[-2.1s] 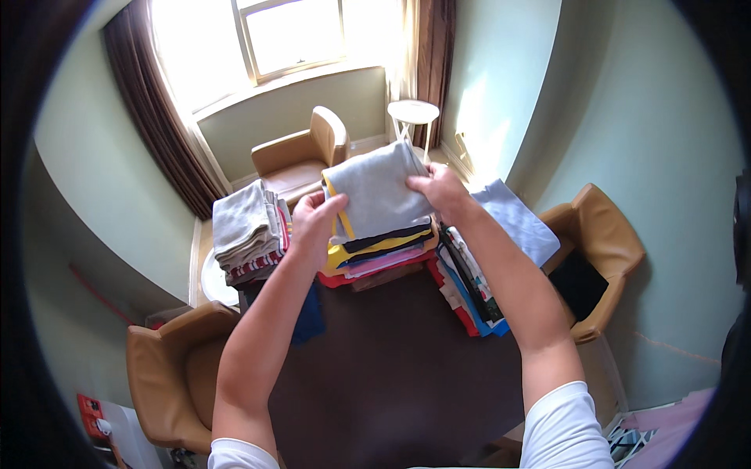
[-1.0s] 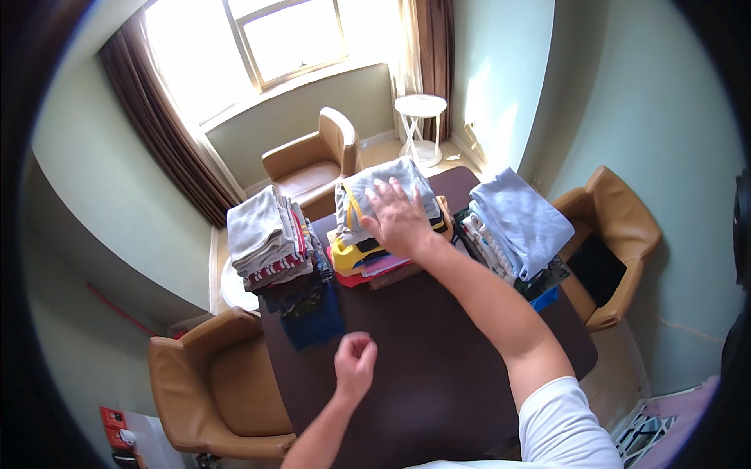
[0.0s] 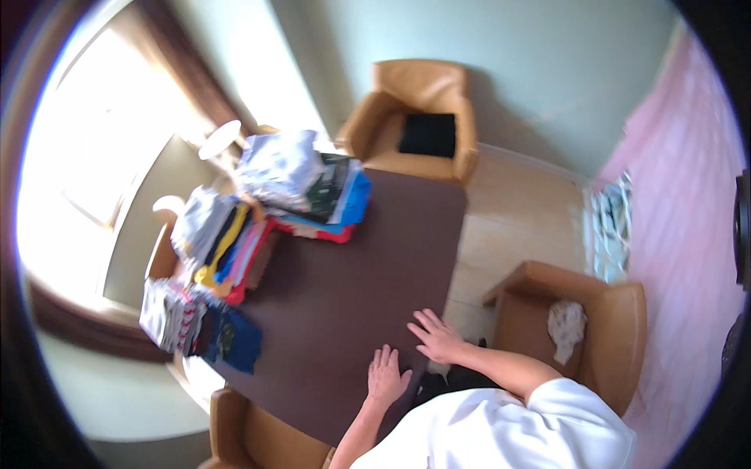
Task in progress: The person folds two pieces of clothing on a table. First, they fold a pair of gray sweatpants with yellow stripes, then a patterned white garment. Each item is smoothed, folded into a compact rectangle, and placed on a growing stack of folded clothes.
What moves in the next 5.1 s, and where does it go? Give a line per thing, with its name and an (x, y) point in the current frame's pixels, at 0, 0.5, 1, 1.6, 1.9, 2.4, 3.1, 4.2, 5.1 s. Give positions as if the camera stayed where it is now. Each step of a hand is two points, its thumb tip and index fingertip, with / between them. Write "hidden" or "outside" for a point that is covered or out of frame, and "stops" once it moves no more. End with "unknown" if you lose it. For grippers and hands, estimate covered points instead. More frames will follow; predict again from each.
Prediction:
white patterned pants: (567, 326) (567, 326) (567, 326) (562, 328) (547, 332) (494, 324) (378, 336) (377, 331) (374, 326)
left hand: (408, 373)/(394, 350) (412, 381)/(391, 341) (410, 371)/(381, 325) (409, 372)/(381, 326) (414, 371)/(385, 326) (427, 353)/(397, 321) (323, 392)/(344, 375) (402, 356)/(396, 353) (316, 430)/(314, 421)
right hand: (421, 347)/(413, 324) (470, 353)/(472, 341) (530, 350)/(538, 347) (536, 338)/(539, 338) (531, 349)/(532, 348) (512, 321)/(507, 315) (407, 402)/(401, 395) (427, 314)/(420, 301) (434, 237)/(429, 232)

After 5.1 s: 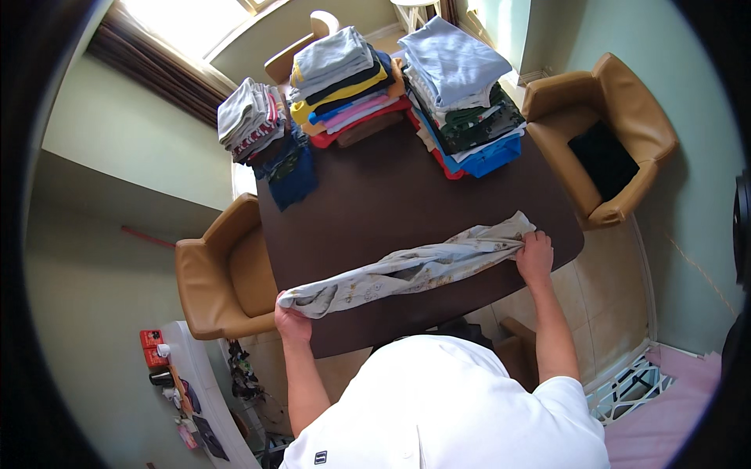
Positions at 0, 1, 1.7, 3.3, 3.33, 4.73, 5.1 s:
white patterned pants: (405, 270) (410, 278) (376, 306) (352, 278) (352, 277) (367, 281) (364, 280)
left hand: (284, 296)/(289, 289) (354, 308)/(349, 302) (273, 327)/(273, 321) (273, 270)/(275, 271) (275, 270)/(275, 271) (305, 329)/(306, 326) (309, 332)/(308, 328)
right hand: (524, 249)/(526, 241) (526, 255)/(527, 253) (543, 231)/(543, 229) (541, 262)/(548, 261) (541, 261)/(548, 261) (520, 257)/(524, 251) (496, 242)/(498, 235)

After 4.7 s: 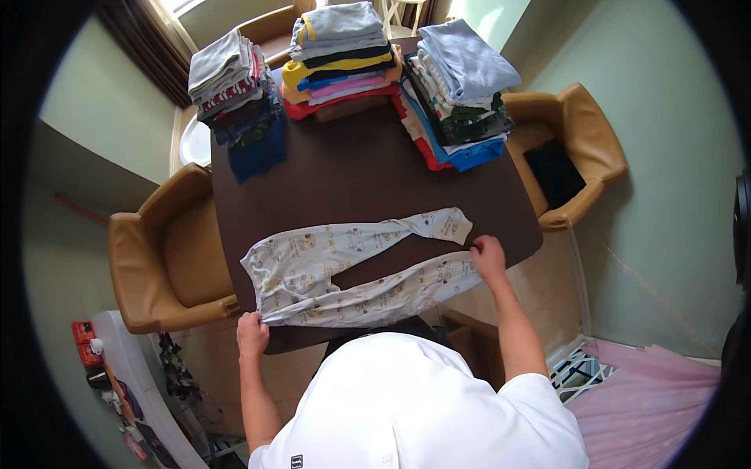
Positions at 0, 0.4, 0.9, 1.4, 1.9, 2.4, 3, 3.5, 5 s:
white patterned pants: (334, 267) (331, 265) (338, 265) (338, 266) (340, 267) (340, 267) (341, 273) (349, 271) (338, 256)
left hand: (258, 321)/(259, 317) (263, 325)/(261, 319) (263, 323)/(261, 318) (263, 321)/(260, 320) (264, 319)/(261, 320) (265, 319)/(261, 321) (258, 296)/(253, 294) (255, 256)/(253, 255) (263, 306)/(264, 295)
right hand: (482, 249)/(486, 244) (462, 234)/(465, 228) (479, 201)/(477, 200) (482, 236)/(477, 226) (485, 222)/(485, 218) (482, 190)/(475, 187) (480, 225)/(483, 220) (496, 225)/(495, 224) (477, 265)/(484, 254)

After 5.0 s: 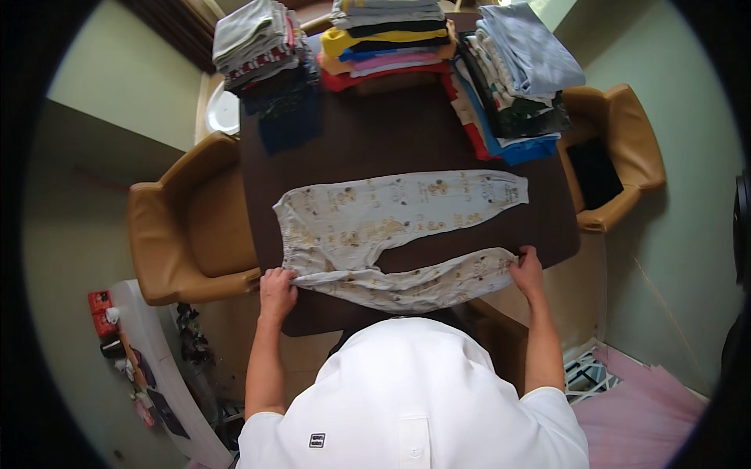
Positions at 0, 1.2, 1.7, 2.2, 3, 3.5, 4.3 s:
white patterned pants: (373, 240) (373, 260) (387, 243) (402, 226) (396, 230) (410, 256) (405, 257)
left hand: (290, 287)/(292, 276) (286, 315)/(288, 309) (280, 278)/(281, 275) (276, 259)/(277, 259) (288, 268)/(282, 269) (293, 283)/(287, 274) (292, 279)/(279, 270)
right hand: (513, 263)/(520, 252) (563, 285)/(566, 280) (561, 219)/(561, 215) (530, 182)/(528, 180) (504, 194)/(514, 186) (540, 228)/(541, 223) (522, 241)/(530, 244)

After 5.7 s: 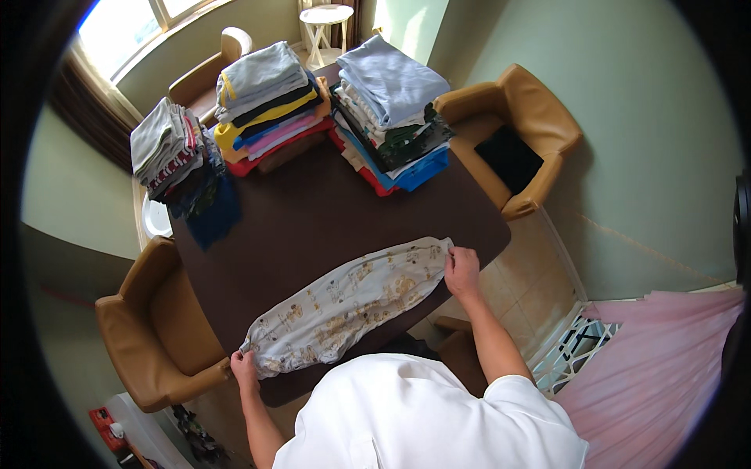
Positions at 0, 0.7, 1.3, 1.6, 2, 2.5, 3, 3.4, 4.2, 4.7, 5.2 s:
white patterned pants: (349, 303) (348, 301) (344, 308) (342, 308) (331, 294) (342, 308) (340, 307) (342, 306) (342, 311) (351, 309) (361, 299)
left hand: (250, 352)/(247, 350) (252, 352)/(248, 349) (256, 352)/(255, 349) (255, 349)/(254, 347) (238, 336)/(236, 334) (263, 352)/(252, 348) (340, 361)/(332, 354) (340, 351)/(336, 352) (332, 365)/(328, 364) (331, 370)/(328, 369) (326, 368)/(325, 365)
right hand: (447, 257)/(450, 251) (445, 254)/(454, 249) (436, 254)/(439, 249) (447, 239)/(445, 233) (472, 211)/(473, 203) (468, 248)/(473, 236) (374, 331)/(375, 328) (379, 333)/(377, 328) (383, 307)/(383, 310) (396, 310)/(392, 307) (425, 269)/(421, 268)

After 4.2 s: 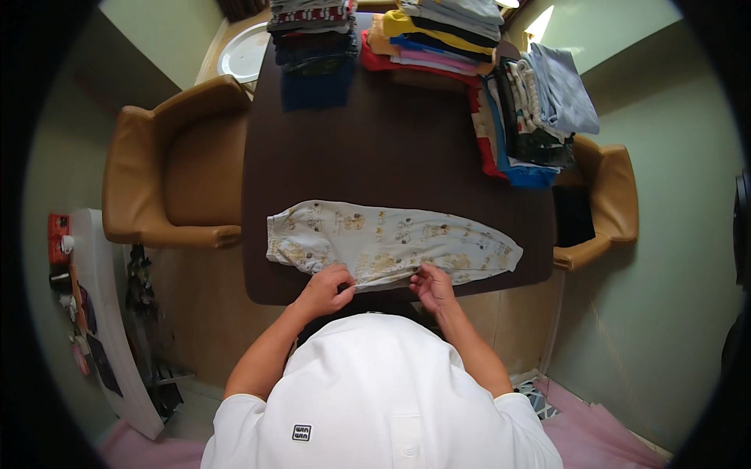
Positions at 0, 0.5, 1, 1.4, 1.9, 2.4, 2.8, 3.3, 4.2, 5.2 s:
white patterned pants: (390, 245) (397, 248) (409, 245) (413, 247) (412, 245) (389, 257) (381, 253) (380, 257) (380, 263) (387, 246)
left hand: (352, 290)/(348, 287) (344, 294)/(343, 292) (337, 290)/(339, 286) (332, 290)/(334, 287) (333, 291)/(333, 290) (335, 286)/(330, 285) (328, 220)/(333, 205) (326, 222)/(328, 219) (325, 229)/(331, 218) (324, 200)/(324, 196)
right hand: (424, 264)/(421, 266) (432, 273)/(429, 269) (472, 254)/(468, 251) (483, 261)/(481, 262) (483, 263)/(492, 260) (458, 262)/(462, 259) (428, 241)/(428, 235) (421, 245)/(422, 240) (428, 254)/(429, 249) (442, 227)/(442, 222)

